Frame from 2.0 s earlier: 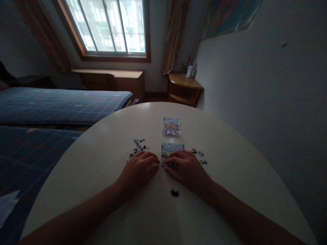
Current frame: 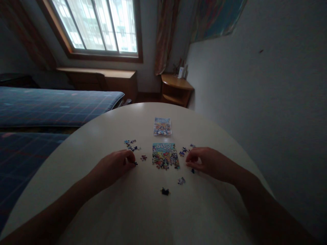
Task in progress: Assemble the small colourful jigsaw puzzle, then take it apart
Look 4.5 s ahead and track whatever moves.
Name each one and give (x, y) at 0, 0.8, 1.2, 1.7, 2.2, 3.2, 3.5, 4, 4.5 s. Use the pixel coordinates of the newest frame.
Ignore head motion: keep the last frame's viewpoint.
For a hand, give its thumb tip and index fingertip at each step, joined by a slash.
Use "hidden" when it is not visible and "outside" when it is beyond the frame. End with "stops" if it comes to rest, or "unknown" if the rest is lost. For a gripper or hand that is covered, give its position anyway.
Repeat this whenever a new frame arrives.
black, white and coloured jigsaw piece: hidden (129, 148) (129, 148) (124, 148) (121, 149) (124, 150) (133, 150) (145, 157) (152, 164)
pale lilac jigsaw piece: (181, 181) (181, 181) (185, 183) (186, 184) (186, 184) (185, 185) (186, 186) hidden hidden
left hand: (132, 165)/(132, 164) (123, 151)/(125, 149) (124, 147)/(126, 146) (123, 149)/(124, 149) (118, 151)/(120, 149) (119, 150)/(122, 152) (129, 150)/(131, 151) (141, 159)/(142, 159) (145, 164)/(150, 162)
right hand: (189, 164)/(188, 165) (188, 182)/(184, 183) (192, 183)/(186, 185) (193, 183)/(188, 185) (192, 184)/(188, 185) (192, 184)/(188, 185) (191, 186)/(188, 186) (187, 187)/(188, 185) (165, 170)/(164, 167)

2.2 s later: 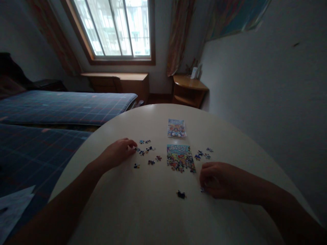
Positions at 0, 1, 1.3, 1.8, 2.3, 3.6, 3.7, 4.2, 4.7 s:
black, white and coloured jigsaw piece: (136, 148) (140, 149) (148, 150) (160, 158) (166, 165) (174, 169) (174, 169) (174, 167) hidden
left hand: (134, 150)/(136, 149) (136, 149)/(137, 151) (145, 150)/(146, 151) (156, 159)/(157, 160) (160, 164)/(165, 163) (168, 169)/(170, 170) (168, 169)/(170, 170) (168, 168)/(172, 168) (170, 183)/(182, 169)
right hand: (211, 190)/(205, 192) (210, 190)/(206, 191) (210, 192)/(205, 192) (205, 193)/(206, 191) (181, 173)/(179, 170) (180, 172)/(177, 169) (180, 170)/(177, 168) (181, 169)/(179, 167) (192, 165)/(191, 162)

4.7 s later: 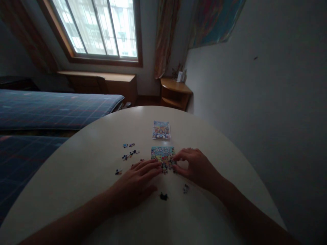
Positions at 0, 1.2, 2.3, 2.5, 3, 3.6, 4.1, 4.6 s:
left hand: (153, 186)/(165, 170) (156, 192)/(166, 174) (153, 188)/(163, 171) (143, 173)/(147, 168) (136, 165)/(135, 169) (128, 164)/(129, 167) (127, 159)/(128, 161) (121, 149)/(123, 146)
right hand: (175, 166)/(174, 162) (172, 173)/(170, 170) (182, 178)/(174, 171) (198, 170)/(197, 169) (196, 178)/(195, 176) (195, 165)/(193, 164) (195, 159)/(194, 159) (190, 158)/(189, 157)

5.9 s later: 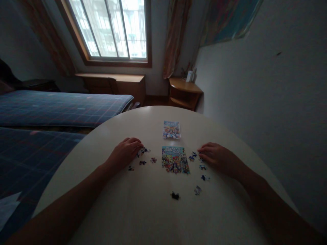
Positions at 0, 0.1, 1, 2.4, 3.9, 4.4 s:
left hand: (142, 146)/(143, 148) (140, 147)/(142, 149) (145, 161)/(145, 157) (138, 162)/(138, 162) (134, 146)/(134, 146) (135, 147)/(133, 145)

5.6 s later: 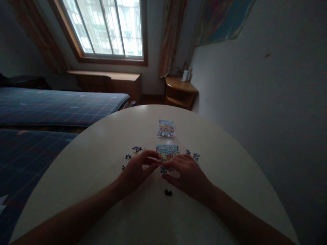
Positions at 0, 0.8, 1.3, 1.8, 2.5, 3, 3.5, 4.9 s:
light blue jigsaw piece: (163, 171) (169, 175) (170, 177) (169, 178) (170, 179) (169, 180) (170, 182) (173, 182)
black jigsaw piece: (168, 193) (168, 193) (168, 193) (168, 192) (169, 188) (169, 186) (170, 187) (173, 187)
left hand: (158, 165)/(158, 157) (156, 177)/(167, 172) (157, 189)/(170, 178) (154, 187)/(171, 179) (155, 189)/(172, 184) (156, 189)/(171, 185) (157, 192)/(170, 190) (164, 201)/(174, 189)
right hand: (164, 176)/(162, 168) (170, 181)/(167, 171) (176, 183)/(175, 178) (169, 197)/(170, 191) (172, 190)/(171, 188) (173, 189)/(173, 190) (171, 189)/(172, 186) (190, 186)/(191, 184)

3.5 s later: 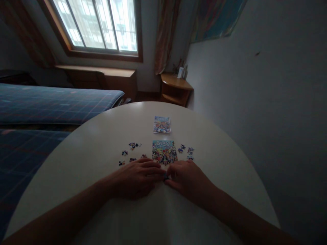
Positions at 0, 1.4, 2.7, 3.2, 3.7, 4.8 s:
navy and white jigsaw piece: hidden hidden hidden (191, 167) (192, 169) (171, 171)
left hand: (153, 185)/(166, 182) (160, 192)/(170, 181) stops
right hand: (167, 181)/(168, 178) (185, 178)/(185, 176) (182, 179)/(179, 177) (195, 171)/(194, 164) (196, 172)/(193, 169) (172, 171)/(171, 172)

